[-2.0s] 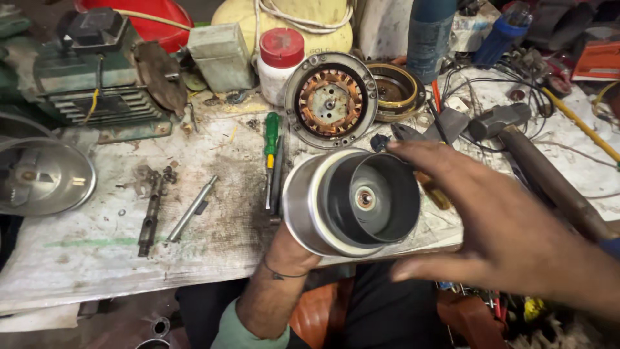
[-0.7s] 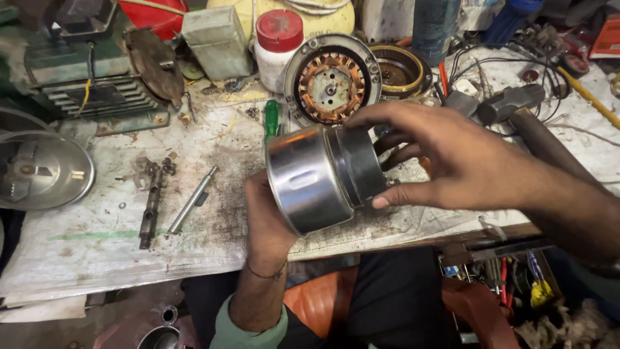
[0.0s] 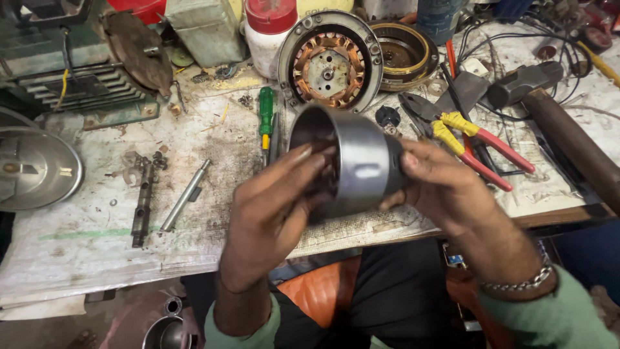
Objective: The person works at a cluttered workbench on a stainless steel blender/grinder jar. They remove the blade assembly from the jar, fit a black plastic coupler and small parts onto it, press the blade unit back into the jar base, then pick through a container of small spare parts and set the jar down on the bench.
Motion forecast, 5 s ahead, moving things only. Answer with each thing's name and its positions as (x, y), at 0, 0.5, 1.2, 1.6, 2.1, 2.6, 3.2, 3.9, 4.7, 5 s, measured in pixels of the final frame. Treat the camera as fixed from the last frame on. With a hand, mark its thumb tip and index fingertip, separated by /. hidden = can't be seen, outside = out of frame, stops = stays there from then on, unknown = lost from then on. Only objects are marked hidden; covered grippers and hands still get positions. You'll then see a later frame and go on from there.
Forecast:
stainless steel grinder jar with black base: (345, 163) (344, 192) (354, 189) (357, 188) (376, 163) (353, 188) (348, 187) (349, 190) (309, 176) (309, 177)
left hand: (313, 198)/(324, 156) (333, 211)/(335, 173) (345, 204)/(346, 182) (328, 204)/(350, 178) (369, 219)/(364, 154) (330, 203)/(351, 170) (347, 213)/(345, 183) (322, 202)/(327, 182) (292, 178)/(296, 126) (278, 174)/(289, 133)
right hand: (407, 155)/(366, 147) (403, 174)/(361, 175) (398, 211)/(385, 143) (408, 202)/(379, 145) (433, 177)/(397, 143) (405, 191)/(373, 146) (432, 195)/(401, 150) (403, 227)/(398, 154) (401, 171)/(393, 159) (391, 177)/(387, 163)

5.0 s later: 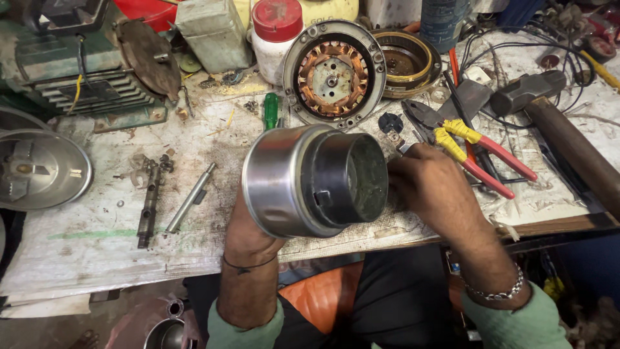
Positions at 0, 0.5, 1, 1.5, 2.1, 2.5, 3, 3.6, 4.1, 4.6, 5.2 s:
stainless steel grinder jar with black base: (314, 181) (358, 202) (374, 213) (375, 214) (383, 220) (381, 214) (374, 211) (377, 210) (362, 210) (352, 209) (346, 203)
left hand: (283, 178)/(294, 137) (322, 191)/(351, 159) (350, 195)/(367, 164) (357, 208)/(371, 170) (376, 226)/(386, 177) (354, 212)/(375, 180) (343, 206)/(367, 193) (352, 203)/(374, 189) (362, 230)/(356, 171) (347, 228)/(344, 199) (342, 222)/(341, 190)
right hand: (394, 182)/(391, 168) (455, 210)/(461, 197) (430, 232)/(426, 211) (428, 238)/(426, 206) (434, 249)/(436, 221) (452, 243)/(454, 203) (434, 261)/(454, 171) (433, 260)/(456, 168) (426, 228)/(432, 198) (394, 225)/(389, 202) (374, 219)/(370, 191)

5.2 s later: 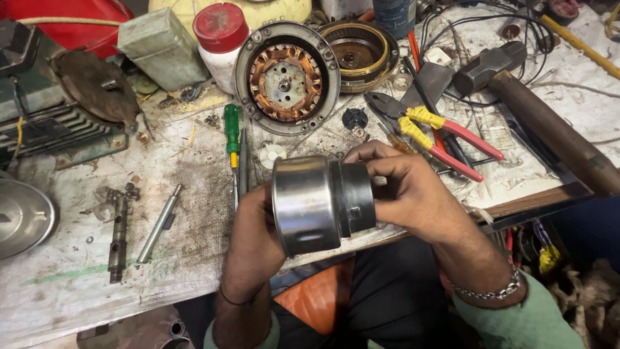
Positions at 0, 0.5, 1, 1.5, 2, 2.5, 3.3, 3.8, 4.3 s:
stainless steel grinder jar with black base: (322, 204) (321, 199) (287, 184) (281, 191) (297, 195) (298, 196) (298, 197) (297, 196) (287, 183)
left hand: (321, 223)/(316, 191) (320, 221)/(314, 185) (276, 204)/(276, 179) (217, 173)/(217, 151) (305, 211)/(282, 157) (313, 223)/(290, 159) (314, 227)/(289, 158) (315, 242)/(287, 153) (283, 207)/(245, 135)
right hand: (353, 215)/(345, 187) (354, 188)/(350, 172) (397, 165)/(397, 151) (408, 157)/(407, 146) (447, 87)/(451, 75) (419, 65)/(415, 55) (402, 142)/(392, 133) (395, 192)/(389, 181) (390, 180)/(389, 156)

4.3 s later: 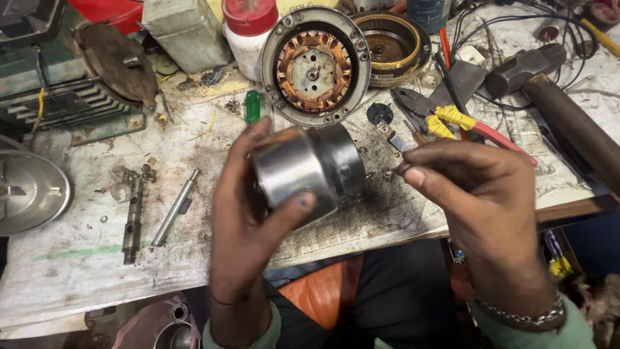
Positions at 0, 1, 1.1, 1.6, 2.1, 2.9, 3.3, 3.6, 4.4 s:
stainless steel grinder jar with black base: (308, 174) (343, 198) (345, 198) (349, 199) (351, 201) (246, 173) (212, 177) stops
white plastic coupler: (296, 146) (296, 146) (296, 146) (296, 146) (296, 146) (296, 146) (296, 146) (296, 146) (330, 167)
left hand: (308, 198)/(270, 122) (291, 161)/(331, 128) (291, 161)/(331, 129) (297, 163)/(335, 132) (299, 165)/(333, 132) (174, 171)/(211, 122) (135, 186)/(153, 127) stops
right hand: (414, 179)/(415, 154) (389, 217)/(383, 193) (391, 221)/(383, 194) (392, 220)/(392, 192) (393, 231)/(397, 203) (553, 105)/(579, 57) (417, 157)/(417, 138) (374, 178)/(364, 155) (340, 162)/(329, 156)

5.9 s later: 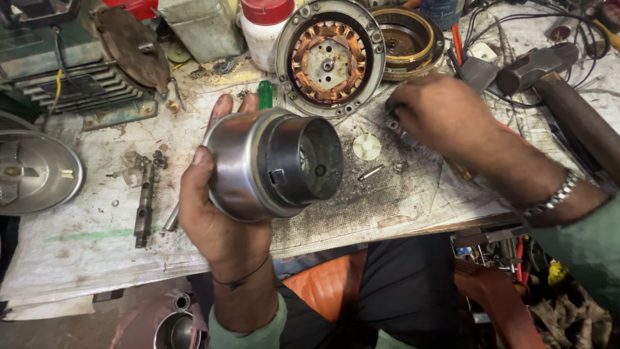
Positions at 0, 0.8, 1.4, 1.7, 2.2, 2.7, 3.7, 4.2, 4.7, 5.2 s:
stainless steel grinder jar with black base: (272, 165) (322, 175) (368, 162) (407, 150) (407, 162) (378, 167) (363, 181) (358, 173) (353, 188) (358, 189)
black plastic coupler: (392, 110) (366, 177) hidden hidden hidden hidden hidden hidden (398, 198) (402, 189)
left hand: (198, 151)/(229, 100) (262, 151)/(293, 108) (294, 155)/(327, 141) (381, 182)/(376, 145) (381, 187)/(378, 159) (373, 193)/(365, 175) (356, 198)/(351, 155) (354, 194)/(345, 161) (338, 194)/(332, 141) (350, 217)/(341, 158)
right hand: (402, 112)/(396, 105) (378, 192)/(375, 171) (426, 176)/(417, 150) (457, 157)/(448, 129) (456, 170)/(442, 152) (448, 192)/(456, 150) (473, 184)/(495, 124) (470, 167)/(441, 135) (473, 189)/(461, 172) (425, 220)/(431, 170)

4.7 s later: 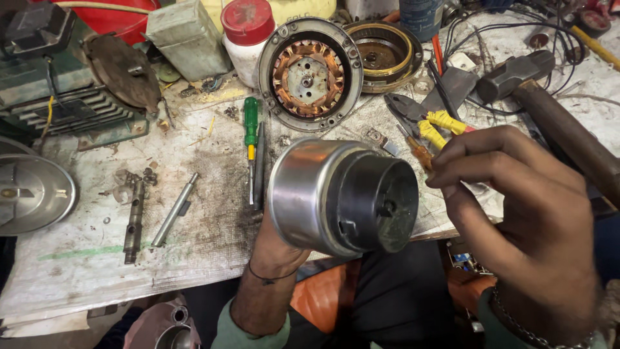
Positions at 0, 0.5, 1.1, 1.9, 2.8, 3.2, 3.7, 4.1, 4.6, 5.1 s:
stainless steel grinder jar with black base: (342, 198) (346, 198) (333, 191) (324, 183) (320, 178) (316, 189) (344, 196) (320, 205) (334, 199) (326, 196)
black plastic coupler: (386, 207) (388, 199) (392, 188) (372, 181) (362, 174) (348, 190) hidden hidden hidden hidden
left hand: (326, 205)/(321, 152) (339, 227)/(330, 168) (309, 197)/(312, 153) (301, 192)/(303, 161) (288, 186)/(297, 158) (285, 205)/(298, 174) (342, 225)/(300, 170) (311, 205)/(310, 169) (335, 214)/(323, 180) (326, 220)/(290, 180)
right hand: (454, 197)/(441, 181) (409, 229)/(414, 179) (418, 207)/(400, 182) (423, 194)/(410, 186) (411, 182)/(404, 182) (404, 163)/(405, 152) (407, 206)/(392, 167) (382, 211)/(371, 196) (387, 207)/(372, 180) (382, 199)/(377, 180)

